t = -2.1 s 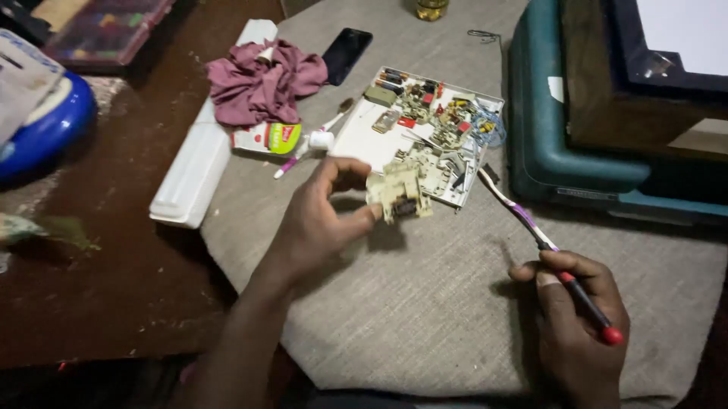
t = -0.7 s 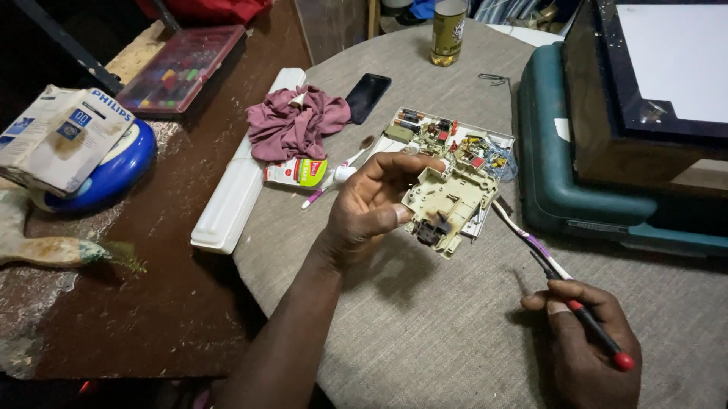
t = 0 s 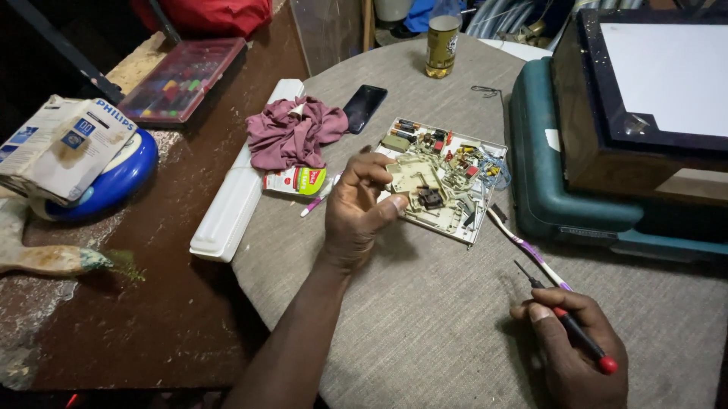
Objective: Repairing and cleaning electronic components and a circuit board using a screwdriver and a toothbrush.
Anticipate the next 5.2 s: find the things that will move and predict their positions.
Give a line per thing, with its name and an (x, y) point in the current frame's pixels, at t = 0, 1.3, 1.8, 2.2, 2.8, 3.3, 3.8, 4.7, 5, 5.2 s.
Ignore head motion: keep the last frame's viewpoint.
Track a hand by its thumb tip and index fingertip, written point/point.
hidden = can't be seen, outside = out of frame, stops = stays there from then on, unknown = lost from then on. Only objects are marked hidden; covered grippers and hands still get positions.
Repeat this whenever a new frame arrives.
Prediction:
cream plastic circuit breaker casing with burnt part: (419, 185) (410, 185) (405, 185) (404, 184) (419, 192) (425, 197) (427, 210) (411, 272) (404, 272) (403, 273)
left hand: (400, 201)/(385, 181) (388, 198)/(377, 174) (382, 192)/(373, 174) (383, 190)/(371, 175) (398, 208)/(389, 187) (403, 216)/(394, 191) (393, 225)/(396, 195) (380, 247)/(402, 230) (375, 243)/(402, 229) (375, 243)/(401, 230)

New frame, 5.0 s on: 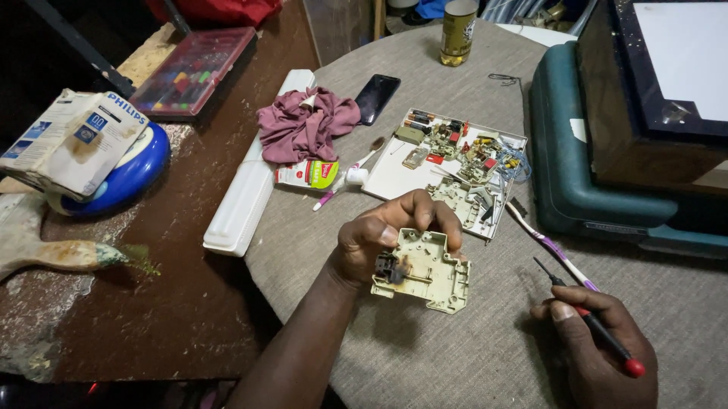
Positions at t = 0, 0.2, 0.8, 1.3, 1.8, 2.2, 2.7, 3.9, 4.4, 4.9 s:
cream plastic circuit breaker casing with burnt part: (422, 272) (421, 272) (422, 272) (447, 259) (466, 263) (471, 290) (471, 292) (475, 290) (468, 288) (460, 284)
red and black screwdriver: (593, 323) (593, 323) (594, 323) (593, 323) (594, 324) (592, 329) (543, 337) (546, 330) (555, 328) (554, 325)
left hand: (392, 241)/(419, 227) (392, 241)/(419, 227) (394, 241)/(421, 227) (415, 237)/(435, 221) (435, 251)/(445, 232) (453, 302)/(448, 287) (454, 324)/(448, 307) (480, 337)/(473, 305) (463, 327)/(463, 283) (459, 255)/(469, 244)
right hand: (556, 308)/(553, 294) (555, 311)/(553, 295) (556, 311)/(552, 297) (555, 309)/(552, 294) (557, 310)/(555, 294) (557, 312)/(553, 299) (507, 327)/(509, 309) (504, 320)/(510, 298) (517, 316)/(518, 299) (518, 313)/(518, 298)

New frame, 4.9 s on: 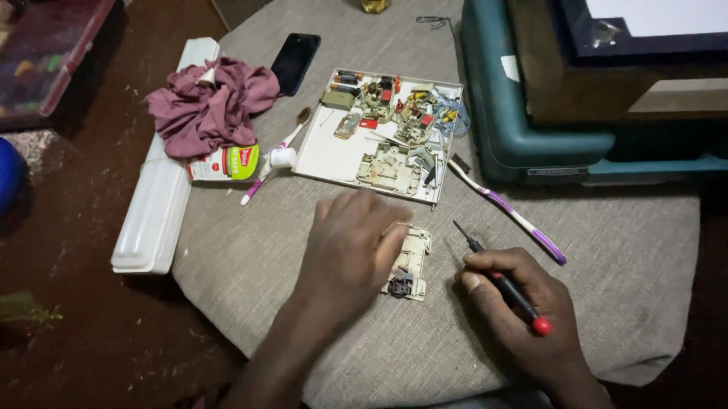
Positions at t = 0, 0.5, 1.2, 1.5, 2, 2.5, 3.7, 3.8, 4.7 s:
red and black screwdriver: (506, 285) (513, 289) (513, 285) (516, 283) (516, 282) (515, 279) (520, 280) (525, 275) (471, 272)
left hand: (400, 230)/(410, 216) (436, 167)/(436, 167) (434, 136)/(435, 143) (468, 127)/(454, 119) (420, 77)/(418, 85) (426, 113)/(422, 114) (453, 95)/(435, 117) (421, 115)/(415, 135) (416, 305)/(372, 280)
right hand: (470, 280)/(468, 264) (476, 282)/(470, 269) (478, 278)/(467, 269) (481, 275)/(474, 267) (481, 276)/(472, 267) (480, 275)/(474, 264) (487, 277)/(481, 263) (492, 272)/(484, 259) (450, 278)/(441, 246)

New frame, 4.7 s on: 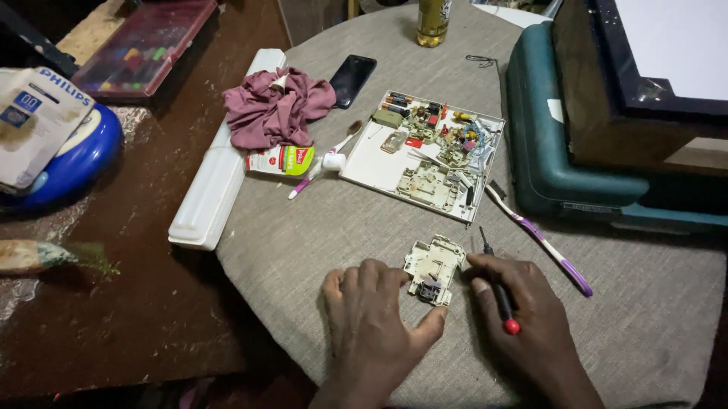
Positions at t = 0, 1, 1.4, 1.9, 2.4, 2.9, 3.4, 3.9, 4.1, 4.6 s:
left hand: (442, 309)/(403, 281) (414, 307)/(402, 265) (414, 304)/(407, 277) (419, 310)/(402, 271) (421, 306)/(413, 282) (430, 314)/(416, 279) (424, 323)/(412, 279) (316, 221)/(312, 199) (306, 196)/(294, 183) (309, 212)/(295, 215)

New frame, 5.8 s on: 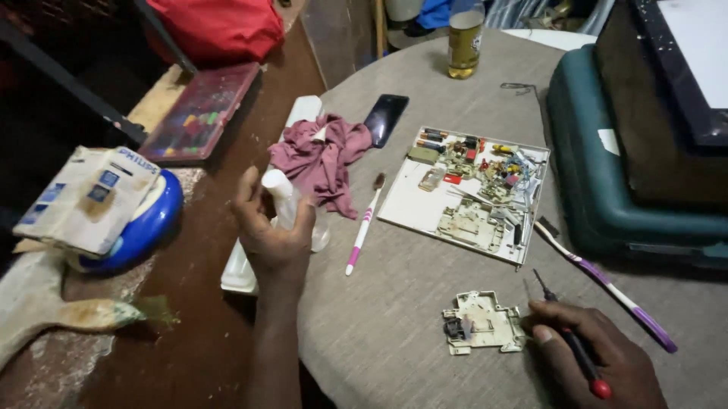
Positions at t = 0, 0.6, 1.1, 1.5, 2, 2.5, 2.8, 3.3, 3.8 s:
left hand: (310, 199)/(252, 172) (303, 200)/(285, 175) (307, 201)/(279, 168) (362, 237)/(360, 204) (338, 156)/(320, 136) (340, 150)/(341, 139) (391, 190)/(383, 169) (474, 366)/(455, 330) (481, 378)/(454, 335)

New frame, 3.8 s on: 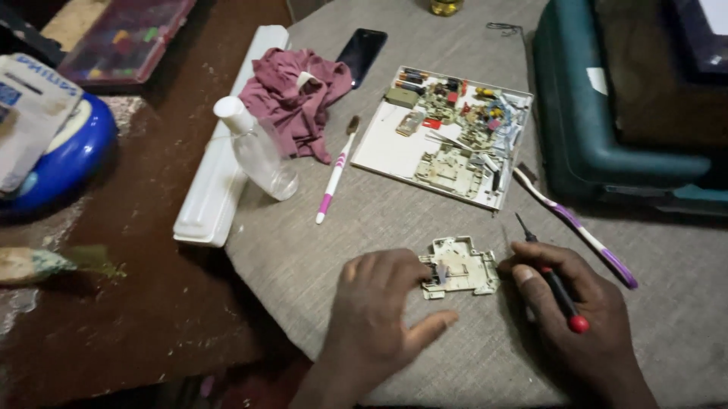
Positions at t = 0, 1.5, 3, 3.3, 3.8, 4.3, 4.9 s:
red and black screwdriver: (551, 278) (578, 285) (568, 282) (573, 278) (573, 284) stops
left hand: (455, 316)/(429, 276) (441, 302)/(422, 237) (440, 306)/(420, 240) (454, 302)/(430, 237) (455, 202)/(469, 142) (490, 172)/(531, 134) (494, 186)/(528, 135)
right hand: (524, 272)/(518, 249) (535, 273)/(535, 258) (546, 264)/(537, 232) (543, 262)/(529, 236) (533, 265)/(522, 246) (540, 261)/(525, 244) (531, 268)/(525, 245)

